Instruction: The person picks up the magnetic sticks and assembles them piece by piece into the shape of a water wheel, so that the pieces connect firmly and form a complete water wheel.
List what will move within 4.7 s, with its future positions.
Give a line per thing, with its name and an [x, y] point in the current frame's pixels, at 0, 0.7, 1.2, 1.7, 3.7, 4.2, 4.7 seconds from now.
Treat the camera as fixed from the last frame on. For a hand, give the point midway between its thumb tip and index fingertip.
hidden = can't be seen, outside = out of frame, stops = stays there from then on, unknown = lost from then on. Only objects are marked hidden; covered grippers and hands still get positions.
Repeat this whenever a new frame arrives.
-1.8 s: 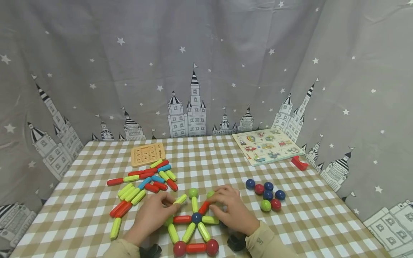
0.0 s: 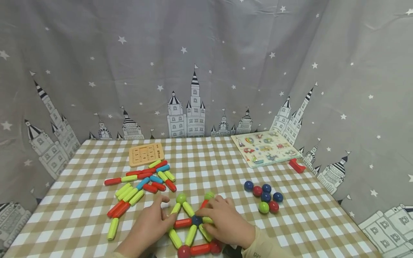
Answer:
lime green magnetic stick: [175, 211] [170, 223] [170, 222] [171, 222] [176, 249] stops
red magnetic stick: [150, 188] [152, 189] [152, 189] [183, 195] [170, 222] [170, 221] [171, 226]
lime green magnetic stick: [113, 229] [113, 229] [113, 229] [113, 229] [110, 231] [138, 223] [188, 202]
left hand: [166, 209] [145, 192] [147, 194] [175, 197] [108, 231] [132, 224] [179, 201]
right hand: [191, 220] [193, 216] [194, 216] [194, 214] [198, 218] [198, 217] [201, 199]

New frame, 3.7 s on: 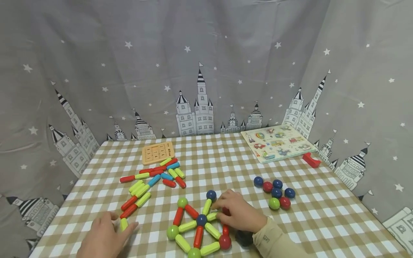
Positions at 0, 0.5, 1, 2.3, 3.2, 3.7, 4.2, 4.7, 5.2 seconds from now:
magnetic stick and ball wheel: [201, 220] [201, 220] [204, 222] [204, 226] [203, 225] [203, 225] [201, 227] [200, 229] [198, 223]
red magnetic stick: [178, 216] [178, 216] [180, 221] [181, 241] [180, 240] [181, 241] [176, 242] [175, 242] [175, 239]
lime green magnetic stick: [124, 224] [148, 217] [194, 198] [183, 216] [183, 215] [183, 216] [180, 219] [180, 219] [178, 212]
red magnetic stick: [169, 183] [169, 183] [169, 183] [169, 184] [201, 196] [203, 199] [201, 201] [204, 204] [200, 199]
left hand: [122, 224] [143, 218] [188, 197] [163, 187] [195, 198] [195, 201] [194, 203] [194, 204] [185, 195]
right hand: [206, 213] [205, 213] [209, 195] [206, 210] [210, 196] [209, 198] [206, 199] [205, 200] [209, 202]

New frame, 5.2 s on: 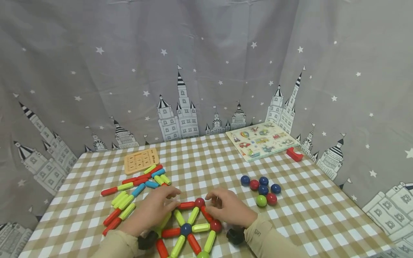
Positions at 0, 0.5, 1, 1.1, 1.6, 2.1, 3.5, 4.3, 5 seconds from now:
red magnetic stick: [162, 249] [164, 241] stops
lime green magnetic stick: [165, 221] [166, 213] stops
red magnetic stick: [112, 226] [112, 226] [114, 223] [119, 219] [120, 222] [173, 208] [186, 215] stops
dark blue magnetic ball: [245, 180] [245, 180] [245, 180] [245, 180] [245, 180] [245, 180] [238, 182] [181, 205] [186, 205]
lime green magnetic stick: [127, 211] [127, 211] [127, 211] [127, 211] [127, 211] [127, 211] [127, 211] [127, 211] [130, 202]
left hand: [172, 202] [149, 223] [110, 224] [113, 221] [120, 219] [168, 207] [154, 217] [154, 222] [128, 207]
right hand: [196, 207] [199, 217] [199, 216] [199, 215] [200, 215] [199, 216] [228, 180] [173, 205] [197, 210]

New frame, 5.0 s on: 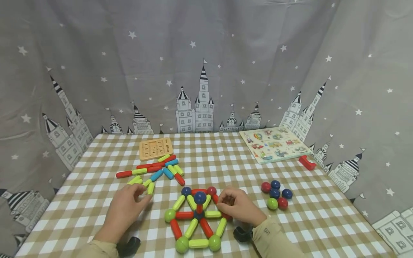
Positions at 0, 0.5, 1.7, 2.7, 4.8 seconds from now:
lime green magnetic stick: [199, 244] [199, 244] [199, 244] [199, 244] [175, 221]
red magnetic stick: [176, 229] [176, 229] [176, 229] [176, 229] [186, 200]
lime green magnetic stick: [179, 203] [179, 203] [179, 203] [179, 203] [211, 196]
red magnetic stick: [196, 191] [196, 191] [196, 191] [196, 191] [223, 212]
lime green magnetic stick: [150, 188] [157, 196] [170, 208] [170, 208] [197, 183]
red magnetic stick: [132, 197] [132, 197] [132, 197] [151, 204] [202, 188]
left hand: [143, 193] [152, 195] [124, 197] [143, 207] [170, 207]
right hand: [210, 204] [209, 205] [210, 203] [209, 203] [230, 188]

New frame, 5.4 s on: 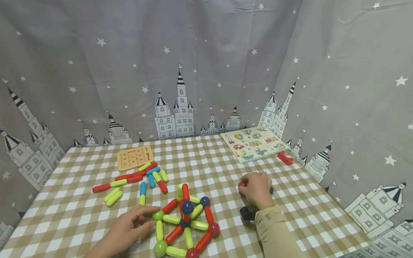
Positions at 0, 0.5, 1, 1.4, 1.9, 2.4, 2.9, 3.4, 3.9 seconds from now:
red magnetic ball: [243, 185] [205, 179] [181, 181] stops
lime green magnetic stick: [142, 201] [142, 201] [142, 201] [142, 201] [137, 200] [140, 202] [144, 203] [148, 203] [155, 206]
light blue magnetic stick: [143, 188] [143, 188] [143, 188] [143, 188] [143, 188] [153, 190] [157, 197] stops
left hand: [151, 215] [152, 214] [152, 214] [151, 214] [137, 204] [136, 206] [134, 211] [144, 205] [151, 209]
right hand: [230, 183] [197, 177] [175, 176] [184, 186] [196, 197] [195, 200] [195, 199] [194, 199] [198, 201]

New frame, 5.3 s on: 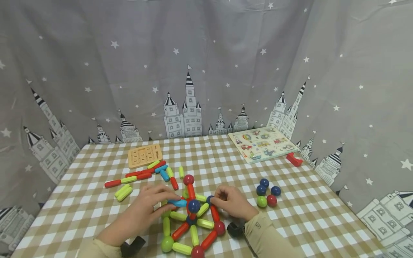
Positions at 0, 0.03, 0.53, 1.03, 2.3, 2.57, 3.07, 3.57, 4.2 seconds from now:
lime green magnetic stick: [166, 226] [166, 226] [166, 226] [167, 226] [188, 196] stops
light blue magnetic stick: [177, 203] [178, 203] [176, 203] [197, 193] stops
green magnetic ball: [262, 201] [262, 201] [262, 201] [262, 201] [262, 201] [258, 200] [214, 176] [205, 183] [204, 182]
left hand: [170, 204] [171, 204] [170, 203] [159, 241] [157, 218] [156, 218] [157, 219] stops
right hand: [206, 200] [206, 200] [203, 194] [203, 198] [254, 192] [248, 199] [207, 175] [201, 179] unknown

